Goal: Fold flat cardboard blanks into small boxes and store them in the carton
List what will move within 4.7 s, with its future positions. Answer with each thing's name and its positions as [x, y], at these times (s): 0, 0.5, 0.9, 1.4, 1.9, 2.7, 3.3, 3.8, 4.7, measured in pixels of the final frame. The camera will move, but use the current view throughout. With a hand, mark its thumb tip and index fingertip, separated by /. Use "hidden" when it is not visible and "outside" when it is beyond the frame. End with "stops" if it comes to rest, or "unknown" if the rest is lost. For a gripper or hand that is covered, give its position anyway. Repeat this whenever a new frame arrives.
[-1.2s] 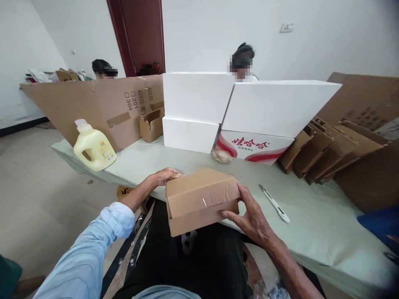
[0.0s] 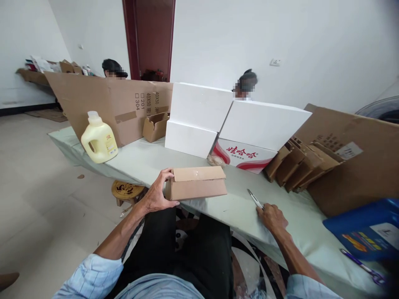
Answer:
white utility knife: [257, 202] [240, 191] [218, 192] [216, 190] [218, 189] [233, 186] [254, 203] [271, 218] [271, 218]
left hand: [176, 202]/[174, 177] [176, 202]/[174, 177] [176, 204]/[176, 177] [175, 204]/[176, 177] [175, 205]/[175, 177] [175, 205]/[177, 178] [170, 203]/[178, 170] [171, 199]/[180, 166] [170, 199]/[187, 171]
right hand: [261, 206]/[261, 211] [240, 194]/[239, 196] [227, 195]/[225, 196] [224, 193]/[223, 193] [221, 191]/[219, 191] [235, 187]/[236, 191] [259, 208]/[255, 206] [215, 188]/[214, 175] [207, 179]/[201, 178]

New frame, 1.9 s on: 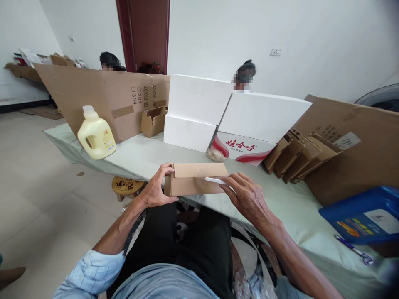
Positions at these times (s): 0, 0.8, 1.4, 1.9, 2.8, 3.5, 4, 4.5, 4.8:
white utility knife: [218, 181] [233, 178] [253, 195] [264, 206] stops
left hand: [176, 198]/[175, 171] [176, 198]/[177, 171] [171, 196]/[178, 164] [172, 193]/[180, 160] [170, 193]/[187, 165] [168, 193]/[184, 165] [168, 196]/[184, 169] [164, 197]/[185, 169] [169, 194]/[180, 162]
right hand: [221, 183]/[219, 183] [235, 178]/[236, 183] [258, 199]/[254, 198] [215, 181]/[214, 167] [206, 172]/[201, 171] [206, 173]/[205, 178] [201, 157]/[203, 162] [211, 187]/[212, 184] [211, 187]/[214, 181]

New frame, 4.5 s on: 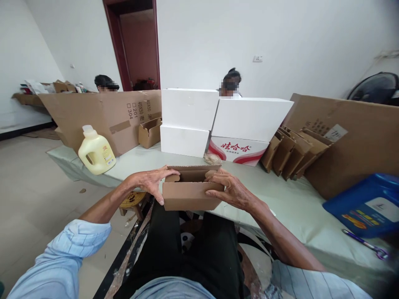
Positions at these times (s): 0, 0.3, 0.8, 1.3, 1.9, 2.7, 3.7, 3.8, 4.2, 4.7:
small brown cardboard box: [192, 189] [192, 184] [198, 181] [197, 181] [195, 180] [247, 166] [395, 162] [395, 162] [372, 167] [351, 164]
left hand: [162, 205]/[180, 176] [166, 201]/[175, 169] [176, 187]/[167, 163] [180, 172]/[161, 159] [181, 168]/[161, 153] [178, 169]/[170, 159] [168, 186]/[165, 184] stops
right hand: [205, 190]/[207, 188] [205, 190]/[209, 185] [216, 177]/[221, 166] [222, 175]/[230, 166] [221, 194]/[229, 204] [266, 202]/[267, 213] [373, 196]/[364, 203] [373, 197]/[364, 205] [361, 198]/[353, 204] [353, 191]/[347, 197]

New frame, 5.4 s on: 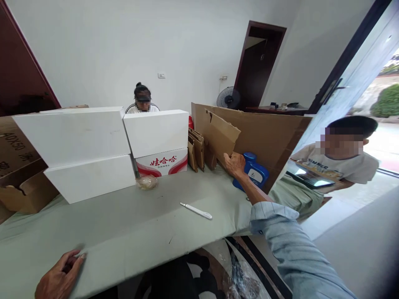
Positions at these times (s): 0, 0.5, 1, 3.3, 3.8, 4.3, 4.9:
small brown cardboard box: [221, 141] [216, 141] [210, 148] hidden hidden [206, 153] [206, 153]
small brown cardboard box: [30, 193] [30, 193] [30, 193] [9, 196] [1, 209] [47, 233] [106, 254]
right hand: [226, 154]/[225, 158] [219, 153]/[219, 157] [207, 153]/[210, 151] unknown

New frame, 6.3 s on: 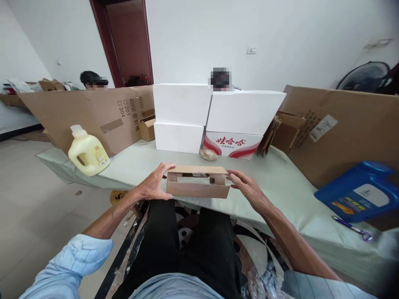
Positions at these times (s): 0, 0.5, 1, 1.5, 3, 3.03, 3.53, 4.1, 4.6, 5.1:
small brown cardboard box: [198, 182] [193, 181] [190, 184] [190, 183] [170, 169] [170, 168] [170, 167] [173, 167] [190, 179] [189, 184]
left hand: [170, 195]/[177, 166] [168, 192]/[175, 166] [169, 196]/[178, 170] [170, 197]/[179, 170] [154, 173]/[159, 157] [154, 174]/[159, 157] [154, 174]/[160, 157] [155, 175]/[159, 156] [168, 185]/[169, 164] [161, 193]/[176, 166]
right hand: [229, 173]/[223, 172] [208, 170]/[206, 163] [198, 173]/[194, 173] [197, 170]/[196, 175] [219, 149]/[218, 152] [218, 149]/[216, 151] [208, 157]/[207, 156] [207, 159]/[206, 152] [206, 165]/[204, 165] [201, 178]/[197, 170]

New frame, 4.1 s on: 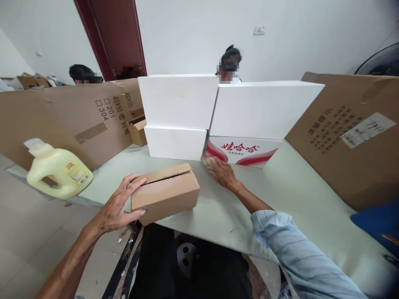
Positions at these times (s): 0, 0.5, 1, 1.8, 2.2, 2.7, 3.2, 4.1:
small brown cardboard box: [165, 194] [188, 222] [187, 225] [188, 225] [190, 226] [189, 215] [183, 211] [340, 188]
left hand: [141, 206]/[146, 180] [158, 228]/[158, 195] [148, 240]/[169, 195] [148, 246]/[171, 196] [148, 243]/[158, 191] [164, 205]/[139, 179] [153, 198]/[145, 183] [164, 206]/[162, 203]
right hand: [210, 170]/[209, 160] [212, 203]/[209, 198] [205, 222]/[198, 203] [207, 248]/[205, 211] [228, 233]/[225, 200] [218, 217]/[234, 183] [214, 239]/[222, 243] [337, 223]/[326, 227]

